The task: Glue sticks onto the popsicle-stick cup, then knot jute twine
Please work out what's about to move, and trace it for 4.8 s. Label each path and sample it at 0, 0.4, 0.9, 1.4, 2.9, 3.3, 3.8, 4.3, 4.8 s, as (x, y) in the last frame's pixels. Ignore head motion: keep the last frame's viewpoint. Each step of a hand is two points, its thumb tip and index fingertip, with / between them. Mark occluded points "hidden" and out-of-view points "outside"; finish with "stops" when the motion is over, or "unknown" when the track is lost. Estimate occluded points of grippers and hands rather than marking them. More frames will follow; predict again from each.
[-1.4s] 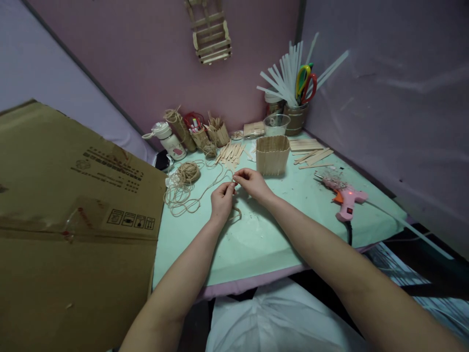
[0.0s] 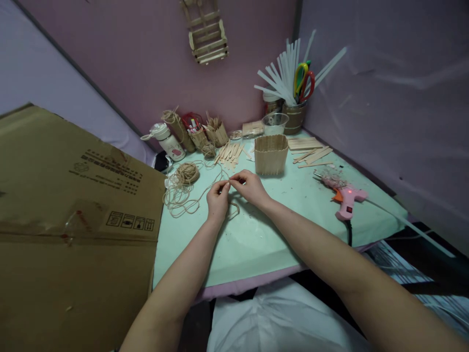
knotted jute twine: (230, 190) (229, 191) (227, 191) (232, 190) (239, 188) (240, 191) (246, 193) (231, 190) (232, 188)
left hand: (229, 183)/(230, 183) (229, 187)/(226, 190) (227, 185)/(225, 187) (232, 186)/(231, 185) (236, 186)/(243, 187) (240, 190)/(243, 198) (244, 191)/(250, 194) (229, 186)/(234, 190) (230, 185)/(231, 185)
right hand: (231, 180)/(229, 181) (231, 184)/(231, 186) (230, 184)/(230, 187) (231, 182)/(232, 184) (238, 168)/(238, 174) (232, 179)/(237, 180) (240, 171)/(242, 174) (233, 183)/(229, 187) (233, 180)/(231, 184)

